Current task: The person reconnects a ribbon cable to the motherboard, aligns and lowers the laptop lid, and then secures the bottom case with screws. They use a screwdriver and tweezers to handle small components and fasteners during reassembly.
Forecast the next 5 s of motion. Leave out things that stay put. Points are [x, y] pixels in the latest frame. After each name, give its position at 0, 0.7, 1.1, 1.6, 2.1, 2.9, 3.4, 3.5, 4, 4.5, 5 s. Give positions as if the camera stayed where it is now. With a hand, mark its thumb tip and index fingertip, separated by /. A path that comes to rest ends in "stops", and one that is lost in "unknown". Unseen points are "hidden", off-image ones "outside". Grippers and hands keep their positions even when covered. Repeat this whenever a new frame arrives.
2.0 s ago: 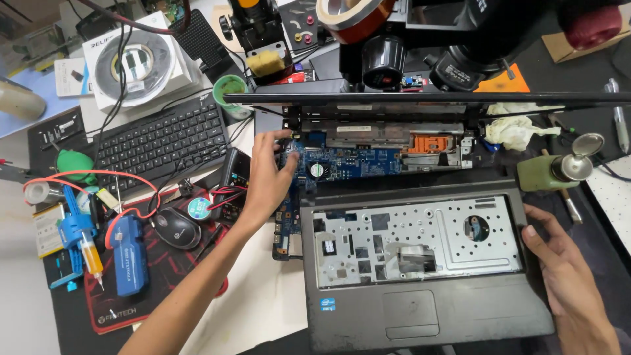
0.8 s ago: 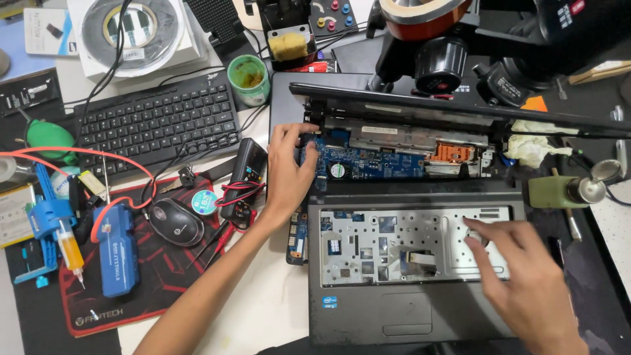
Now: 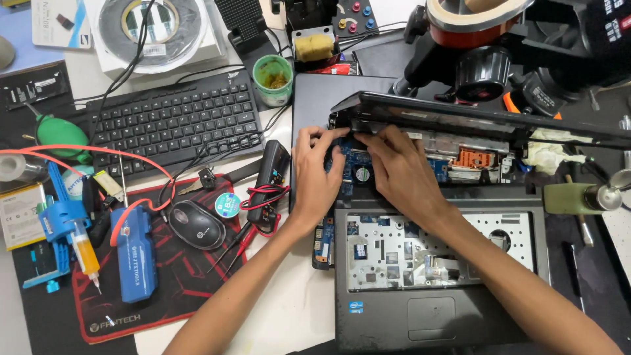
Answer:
open black laptop: [434, 140] [448, 142] [451, 141] [450, 141] [449, 145] [455, 140] [454, 142] [455, 142] [451, 142] stops
left hand: [339, 152]/[344, 131] [343, 149]/[350, 129] [343, 148]/[350, 128] [343, 148]/[350, 129] [346, 150]/[350, 135] [350, 149]/[353, 129] [348, 148]/[353, 128] [348, 148]/[353, 128] [347, 148]/[351, 129] [347, 140]/[348, 126] [348, 140]/[350, 128]
right hand: [374, 157]/[359, 135] [373, 161]/[368, 133] [373, 154]/[364, 134] [367, 155]/[363, 134] [379, 151]/[367, 137] [369, 148]/[369, 134] stops

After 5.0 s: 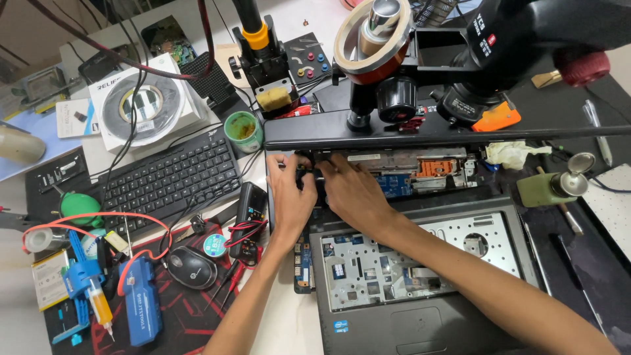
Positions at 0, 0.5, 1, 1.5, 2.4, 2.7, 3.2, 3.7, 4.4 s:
left hand: [307, 175]/[307, 164] [307, 176]/[307, 166] [309, 176]/[307, 166] [307, 176]/[307, 165] [304, 172]/[304, 165] [304, 172]/[303, 166] [302, 174]/[304, 167] [303, 175]/[304, 167] [307, 165]/[291, 152]

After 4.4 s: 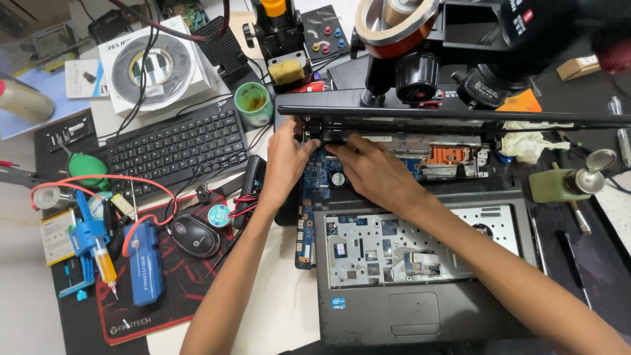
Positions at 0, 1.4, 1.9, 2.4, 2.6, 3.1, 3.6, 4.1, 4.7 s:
open black laptop: [399, 140] [408, 138] [410, 140] [385, 137] [391, 137] stops
metal tweezers: [539, 245] [539, 245] [539, 245] [525, 227] [401, 174] [364, 148] [361, 151] [361, 152] [366, 157]
left hand: [317, 142]/[302, 127] [350, 171]/[330, 137] [335, 158]/[324, 144] [313, 138]/[307, 118] [314, 136]/[305, 115] [314, 138]/[307, 122] stops
right hand: [343, 165]/[331, 146] [559, 239]/[553, 218] [572, 289]/[583, 271] [479, 223]/[480, 209] [372, 178]/[372, 169] [343, 149]/[342, 141] [340, 150]/[340, 142] [338, 150]/[338, 143] [338, 152]/[337, 146]

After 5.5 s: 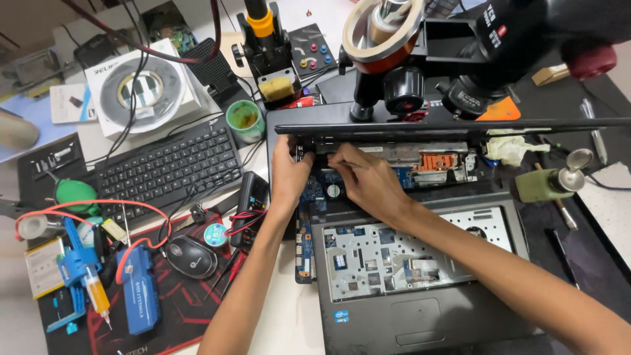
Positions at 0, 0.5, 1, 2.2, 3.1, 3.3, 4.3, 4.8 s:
gray laptop palm rest cover: [422, 271] [422, 271] [422, 271] [423, 273] [401, 234] [403, 236] [407, 233] [416, 226]
metal tweezers: [347, 164] [454, 206] [572, 254] hidden hidden hidden hidden hidden
left hand: [312, 154]/[304, 133] [312, 156]/[306, 133] [321, 207]/[295, 174] [323, 246]/[301, 210] [300, 188]/[287, 163] [303, 189]/[291, 163] [303, 161]/[288, 149] [320, 169]/[302, 152]
right hand: [336, 166]/[337, 161] [415, 227]/[399, 211] [578, 287]/[588, 262] [525, 267]/[539, 245] [492, 219]/[505, 193] [493, 220]/[505, 195] [499, 219]/[510, 191] [492, 216]/[505, 188]

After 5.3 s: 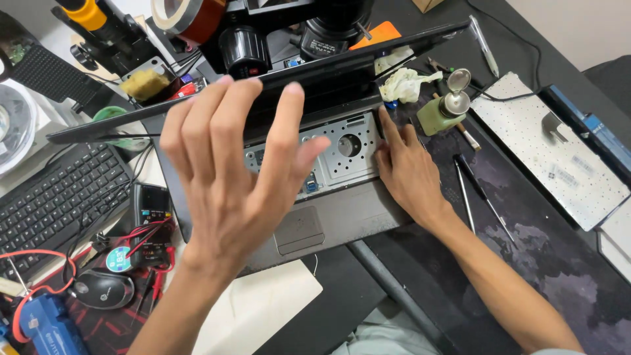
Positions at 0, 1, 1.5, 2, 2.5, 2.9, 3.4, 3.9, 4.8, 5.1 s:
gray laptop palm rest cover: [301, 187] [290, 197] [297, 194] [290, 191] [255, 209] [263, 218] [248, 208] [262, 207] [301, 218] [298, 219]
open black laptop: [306, 94] [293, 90] [288, 88] [291, 95] [268, 99] stops
left hand: [315, 134]/[285, 100] [293, 56]/[271, 61] [277, 58]/[258, 53] [279, 63]/[260, 56] [197, 118]/[178, 79] [173, 209]/[161, 189] [194, 207]/[169, 182] [229, 197]/[199, 163] [230, 313]/[228, 301] [233, 316]/[229, 305]
right hand: [380, 148]/[384, 107] [374, 146]/[372, 113] [376, 146]/[371, 113] [375, 143]/[367, 115] [359, 151]/[355, 120] [279, 175]/[262, 145] [243, 173]/[225, 152] [285, 206]/[276, 192] [275, 307]/[259, 295] [277, 308]/[259, 298]

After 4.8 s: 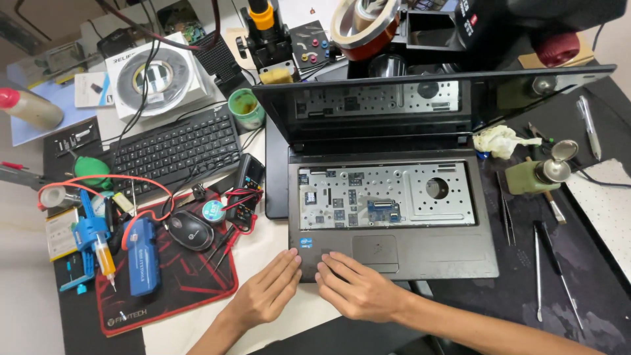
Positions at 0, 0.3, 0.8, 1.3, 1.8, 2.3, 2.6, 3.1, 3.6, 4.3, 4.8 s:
gray laptop palm rest cover: [388, 217] [387, 217] [389, 216] [395, 216] [396, 214] [398, 212] [389, 213] [399, 207] [408, 196] [393, 199] [387, 201]
left hand: [291, 281]/[294, 269] [294, 283]/[295, 272] [389, 284]/[395, 266] [406, 297]/[411, 277] [372, 286]/[376, 274] [400, 290]/[411, 267] [461, 284]/[471, 257] [461, 276]/[467, 250] [464, 181]/[454, 145] [422, 176]/[414, 147] [333, 174]/[321, 148]
right hand: [334, 291]/[325, 274] [335, 292]/[324, 276] [420, 284]/[407, 265] [437, 290]/[426, 273] [473, 280]/[463, 263] [486, 279]/[470, 258] [494, 278]/[487, 255] [486, 276]/[492, 253] [485, 154]/[490, 138] [473, 135]/[469, 138] [470, 148]/[483, 149]

